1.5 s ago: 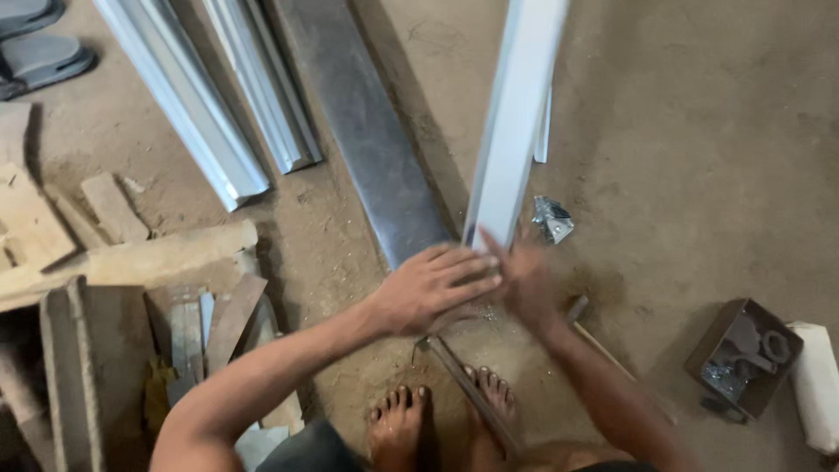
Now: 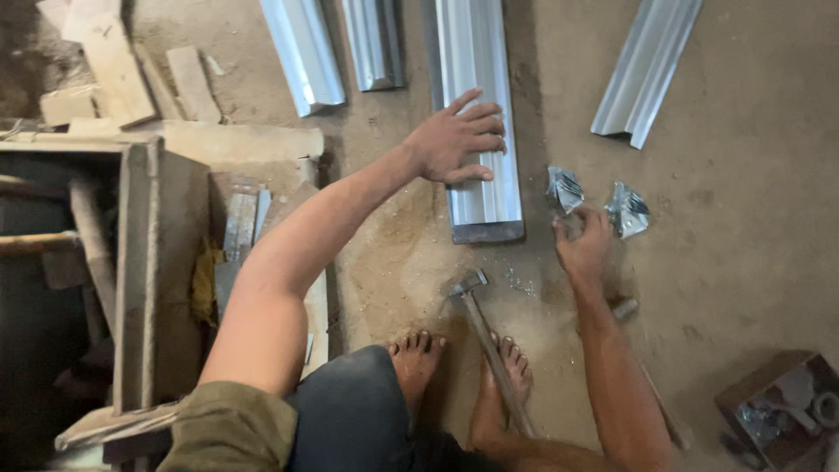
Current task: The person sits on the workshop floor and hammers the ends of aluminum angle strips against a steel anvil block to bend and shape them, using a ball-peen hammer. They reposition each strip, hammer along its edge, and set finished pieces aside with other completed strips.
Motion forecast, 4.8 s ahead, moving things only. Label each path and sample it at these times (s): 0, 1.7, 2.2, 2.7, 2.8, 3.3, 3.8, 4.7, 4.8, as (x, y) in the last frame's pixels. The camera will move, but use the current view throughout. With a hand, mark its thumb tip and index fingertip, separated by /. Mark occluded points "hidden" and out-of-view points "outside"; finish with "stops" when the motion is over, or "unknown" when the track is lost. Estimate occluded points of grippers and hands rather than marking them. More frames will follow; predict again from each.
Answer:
folded silver metal strip: (475, 98) (474, 111) (478, 126) (482, 141) (483, 140) (485, 178) (482, 177) (468, 95) (468, 95)
small triangular metal corner piece: (572, 224) (576, 277) (578, 277) (576, 282) (574, 285) (543, 281) (538, 298) stops
left hand: (494, 175)/(498, 146) (496, 41)/(461, 18) unknown
right hand: (554, 217)/(575, 204) (561, 284)/(583, 257) (565, 282)/(582, 257) (561, 285)/(582, 264) (560, 289)/(579, 267) (528, 295)/(550, 274) (522, 311)/(544, 288) (518, 307)/(539, 284) (524, 309)/(547, 285)

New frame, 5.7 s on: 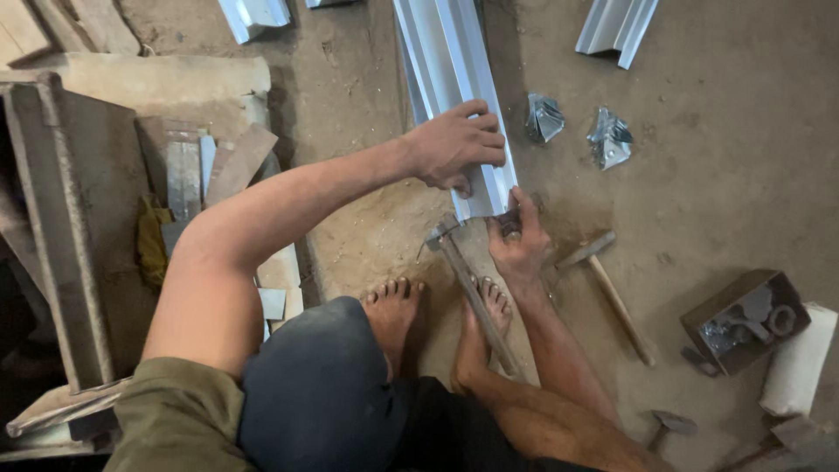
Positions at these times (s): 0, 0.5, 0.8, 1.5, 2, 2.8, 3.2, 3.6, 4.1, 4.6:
folded silver metal strip: (452, 85) (443, 96) (440, 90) (421, 33) (439, 56) (438, 70) (432, 87) (421, 136) (423, 144) (418, 135)
hammer with dark handle: (469, 288) (469, 288) (469, 288) (469, 288) (463, 281) (509, 182) (506, 192) (467, 259) (460, 264) (460, 264)
small triangular metal corner piece: (509, 218) (500, 227) (492, 219) (473, 216) hidden hidden hidden (437, 204) (437, 206) (433, 196)
left hand: (457, 199)/(495, 167) (459, 187)/(474, 169) (461, 185)/(480, 173) (459, 230)/(468, 169) (465, 172)/(460, 123) (452, 155)/(456, 114) (449, 158)/(449, 118) (438, 217)/(443, 186) (447, 214)/(443, 153) (446, 211)/(437, 146)
right hand: (491, 220)/(517, 191) (481, 230)/(496, 210) (481, 221)/(503, 194) (462, 240)/(509, 175) (448, 284)/(463, 265) (511, 176)/(525, 178) (512, 204)/(520, 194) (465, 247)/(472, 219) (439, 208)/(438, 202) (472, 209)/(476, 187)

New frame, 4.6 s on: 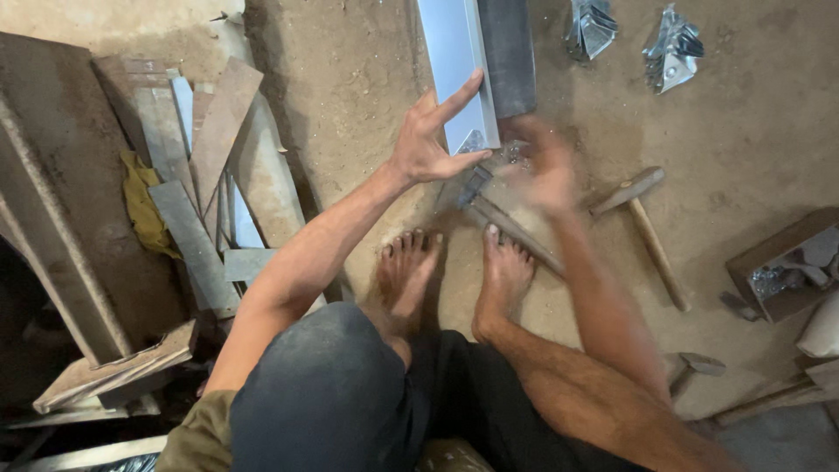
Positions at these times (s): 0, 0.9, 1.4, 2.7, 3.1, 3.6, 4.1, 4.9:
folded silver metal strip: (455, 63) (452, 56) (431, 62) (456, 60) (454, 60) (455, 53) (450, 53) (454, 25)
hammer with light wooden handle: (650, 236) (650, 236) (650, 236) (624, 222) (537, 166) (585, 223) (546, 158) outside
small triangular metal corner piece: (472, 142) (468, 130) (444, 131) (469, 125) (463, 130) (466, 125) (465, 126) (468, 116)
left hand: (486, 159)/(479, 76) (480, 146)/(470, 62) (462, 149)/(453, 53) (482, 140)/(476, 57) (481, 141)/(473, 56) (473, 136)/(473, 55) (480, 140)/(472, 54) (477, 128)/(473, 42)
right hand: (517, 153)/(519, 124) (542, 162)/(544, 153) (503, 129)/(496, 108) (613, 259)/(639, 233) (541, 210)/(566, 214) (555, 228)/(570, 223) (549, 209)/(568, 215) (656, 238)/(678, 223)

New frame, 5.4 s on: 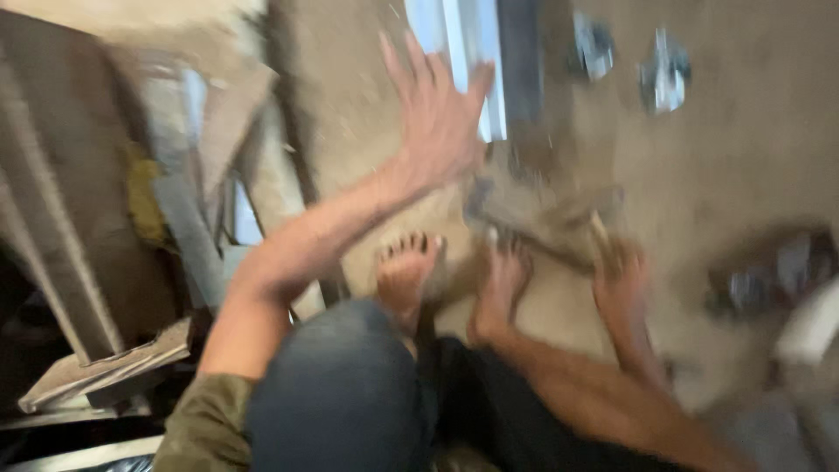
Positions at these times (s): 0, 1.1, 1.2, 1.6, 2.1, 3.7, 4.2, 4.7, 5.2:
folded silver metal strip: (459, 46) outside outside outside (539, 24) (514, 78) (511, 75) (512, 73) (512, 49)
hammer with light wooden handle: (603, 243) (597, 246) (597, 246) (597, 246) (597, 246) (588, 240) (587, 218) (568, 201) (659, 292)
small triangular metal corner piece: hidden (523, 76) (521, 74) hidden hidden (519, 121) stops
left hand: (475, 131)/(489, 50) (491, 51)/outside (491, 52)/outside (493, 45)/outside outside (510, 134)/(537, 63) (508, 129)/(538, 60) (502, 132)/(534, 64) (502, 131)/(540, 57)
right hand: (597, 259)/(611, 244) (527, 121)/(530, 112) (522, 109)/(525, 100) (519, 111)/(558, 64) (546, 66)/(542, 58) (584, 276)/(589, 271) (570, 222)/(586, 205) (568, 235)/(579, 239) (694, 294)/(720, 286)

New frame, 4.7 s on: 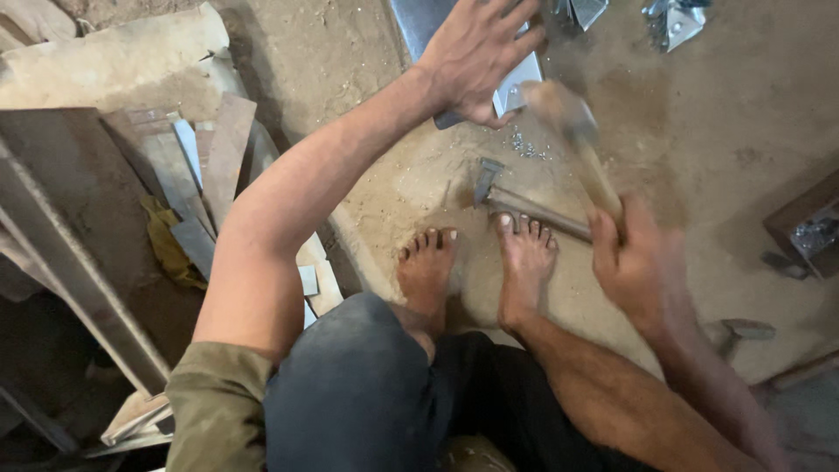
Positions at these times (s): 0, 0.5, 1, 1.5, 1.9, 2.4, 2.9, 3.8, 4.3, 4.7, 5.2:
folded silver metal strip: (505, 46) (501, 18) (500, 10) outside outside (457, 6) (459, 6) outside outside outside outside
hammer with dark handle: (537, 212) (537, 212) (537, 212) (537, 212) (549, 208) (535, 144) (490, 151) (519, 206) stops
hammer with light wooden handle: (593, 177) (713, 270) outside (678, 206) stops
small triangular metal corner piece: hidden hidden hidden hidden hidden hidden hidden (717, 41) (736, 154) (733, 152) (722, 148)
left hand: (506, 112)/(528, 30) (506, 112)/(534, 20) (507, 115)/(534, 24) (503, 108)/(562, 33) (442, 27)/outside outside outside outside outside outside outside
right hand: (596, 216)/(611, 217) (757, 272)/(792, 258) (777, 250)/(804, 226) (642, 207)/(673, 186) (522, 198)/(535, 177) (533, 149)/(565, 92) (482, 166)/(493, 119) (710, 56)/(747, 27) (744, 149)/(757, 130) (703, 156)/(746, 128) (702, 158)/(734, 133)

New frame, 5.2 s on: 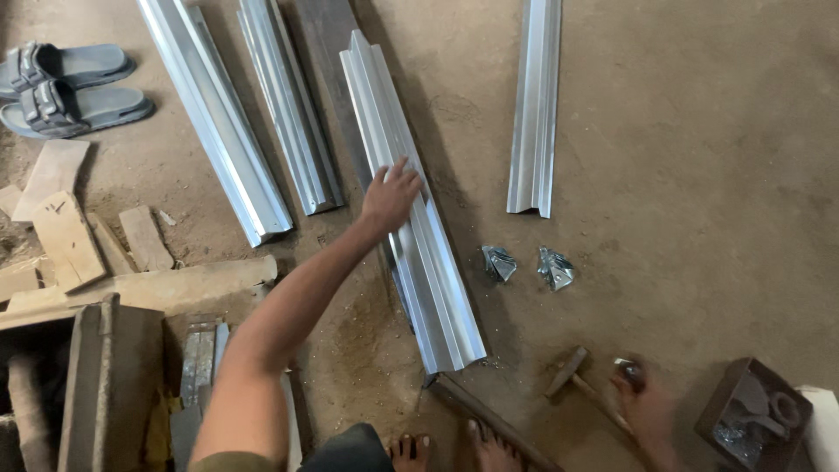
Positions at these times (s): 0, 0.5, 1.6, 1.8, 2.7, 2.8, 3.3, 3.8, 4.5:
folded silver metal strip: (409, 210) (400, 215) (392, 210) (389, 210) (425, 280) (428, 284) (433, 292) (431, 289) (420, 289)
small triangular metal corner piece: (628, 370) (498, 362) (502, 370) (499, 375) (488, 368) (489, 371) (493, 368) (491, 372) (476, 363)
left hand: (404, 201)/(423, 177) (452, 340)/(470, 300) (461, 343)/(460, 314) (457, 341)/(460, 315) (444, 356)/(470, 317) (447, 357)/(471, 318) (449, 361)/(467, 316) (459, 351)/(458, 322) (486, 376)/(459, 319)
right hand: (617, 377)/(631, 358) (494, 376)/(499, 344) (484, 377)/(496, 346) (480, 377)/(491, 346) (471, 374)/(482, 340) (472, 376)/(485, 342) (485, 373)/(490, 342) (477, 373)/(487, 345) (468, 367)/(474, 335)

